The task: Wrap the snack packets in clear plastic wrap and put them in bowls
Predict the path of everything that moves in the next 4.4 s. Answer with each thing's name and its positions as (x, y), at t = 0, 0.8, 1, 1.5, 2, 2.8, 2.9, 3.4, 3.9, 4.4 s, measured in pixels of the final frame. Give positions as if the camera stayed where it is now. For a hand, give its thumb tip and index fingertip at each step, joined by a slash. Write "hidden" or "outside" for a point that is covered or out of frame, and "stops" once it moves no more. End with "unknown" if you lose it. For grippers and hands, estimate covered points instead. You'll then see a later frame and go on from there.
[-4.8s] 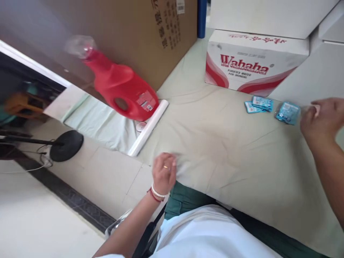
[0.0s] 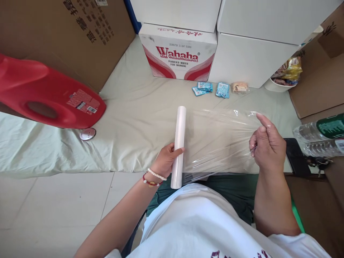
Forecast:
roll of clear plastic wrap: (179, 147) (160, 151) (151, 142) (151, 131) (154, 130) stops
stack of blue snack packets: (203, 88) (203, 88) (203, 88) (203, 88) (203, 88) (203, 88) (201, 89) (202, 87) (201, 91) (242, 115)
sheet of clear plastic wrap: (220, 143) (209, 143) (201, 139) (192, 133) (195, 132) stops
left hand: (188, 149)/(182, 148) (172, 150)/(162, 153) (160, 144)/(154, 146) (156, 132)/(147, 129) (194, 129)/(190, 119) (202, 138)/(201, 126) stops
right hand: (260, 127)/(256, 114) (256, 125)/(253, 116) (241, 122)/(238, 117) (224, 119)/(224, 120) (225, 119)/(225, 120) (207, 85)/(206, 81) (205, 86)/(205, 82) (203, 90)/(204, 85) (205, 94)/(203, 87) (244, 117)/(243, 114)

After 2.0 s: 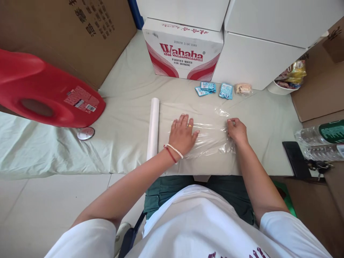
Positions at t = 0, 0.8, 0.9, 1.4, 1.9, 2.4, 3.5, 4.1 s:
stack of blue snack packets: (206, 88) (206, 88) (204, 89) (205, 87) (204, 91) (245, 116) (215, 115) (203, 125)
left hand: (198, 131)/(194, 120) (205, 140)/(204, 127) (205, 140)/(204, 128) (205, 140)/(204, 128) (205, 140)/(203, 127) (204, 140)/(203, 128) (205, 139)/(196, 122) (205, 139)/(195, 121)
right hand: (228, 120)/(227, 122) (211, 85)/(209, 81) (208, 87)/(208, 82) (206, 90)/(207, 85) (208, 94)/(206, 88) (247, 119)/(246, 116) (217, 115)/(209, 108) (205, 120)/(198, 116)

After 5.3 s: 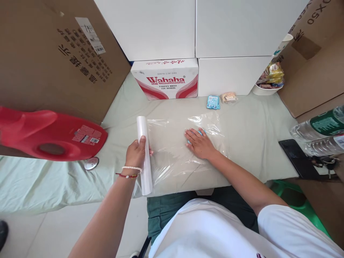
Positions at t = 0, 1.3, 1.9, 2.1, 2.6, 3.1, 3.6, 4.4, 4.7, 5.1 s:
roll of clear plastic wrap: (144, 155) hidden (114, 157) (113, 161) stops
stack of blue snack packets: (198, 135) (198, 135) (198, 135) (198, 135) (198, 135) (198, 135) (196, 139) (192, 140) (194, 139) (195, 138)
sheet of clear plastic wrap: (191, 147) (198, 147) (197, 148) (197, 148) (196, 148) (198, 147) (194, 150) stops
right hand: (186, 144)/(183, 135) (189, 141)/(186, 133) (189, 142)/(186, 132) (189, 142)/(186, 133) (189, 142)/(186, 134) (188, 144)/(185, 133) (200, 143)/(198, 129) (196, 147)/(191, 134) (198, 146)/(194, 134) (201, 145)/(197, 133)

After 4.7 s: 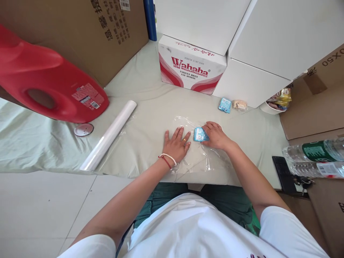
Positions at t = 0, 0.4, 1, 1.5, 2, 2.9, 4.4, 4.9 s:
stack of blue snack packets: (202, 134) (203, 134) (205, 135) (199, 140) (207, 140) (201, 137) stops
sheet of clear plastic wrap: (199, 143) (199, 143) (199, 143) (199, 143) (199, 143) (199, 143) (202, 139) (202, 135)
right hand: (203, 142)/(201, 129) (206, 142)/(204, 129) (209, 142)/(207, 130) (202, 145)/(202, 129) (211, 142)/(208, 136) (201, 131)/(197, 126) (225, 138)/(223, 139) (226, 141)/(225, 142)

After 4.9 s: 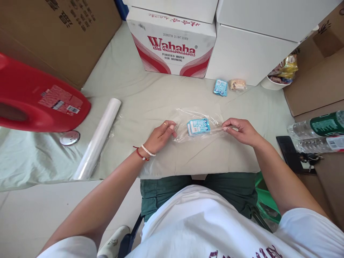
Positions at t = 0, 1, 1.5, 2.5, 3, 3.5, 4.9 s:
stack of blue snack packets: (198, 127) (198, 127) (198, 127) (196, 127) (198, 125) (201, 127) (196, 119)
sheet of clear plastic wrap: (198, 125) (196, 121) (196, 120) (196, 128) (201, 127) (206, 128) (196, 119)
left hand: (176, 127)/(178, 130) (156, 116)/(154, 112) (193, 130)/(199, 123) (171, 123)/(176, 124) (190, 124)/(187, 121) (207, 140)/(202, 126) (159, 156)/(161, 152)
right hand: (224, 128)/(223, 130) (219, 105)/(217, 104) (197, 108)/(197, 108) (202, 134)/(192, 133) (203, 138)/(192, 134) (220, 129)/(220, 125) (194, 126)/(192, 124)

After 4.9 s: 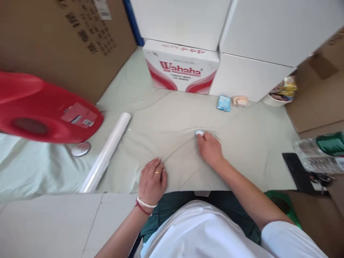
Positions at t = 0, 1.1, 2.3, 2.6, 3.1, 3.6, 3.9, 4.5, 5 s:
roll of clear plastic wrap: (106, 152) (106, 152) (121, 146) (176, 153) (194, 162) (190, 167) (187, 167) (195, 172) (194, 174)
stack of blue snack packets: (200, 134) (228, 98) stops
sheet of clear plastic wrap: (200, 134) (228, 98) stops
left hand: (163, 171)/(165, 166) (160, 171)/(165, 165) (122, 156)/(115, 159) (175, 172)/(165, 166) (192, 172)/(187, 172) (199, 175)/(191, 174) (194, 173)/(189, 172) (191, 163)/(198, 163) (193, 161)/(197, 165)
right hand: (198, 141)/(197, 139) (240, 92)/(239, 90) (229, 155)/(223, 156) (212, 159)/(202, 163) (209, 166)/(209, 172) (217, 157)/(204, 164) (209, 159)/(201, 165) (203, 163)/(194, 159) (232, 155)/(222, 150)

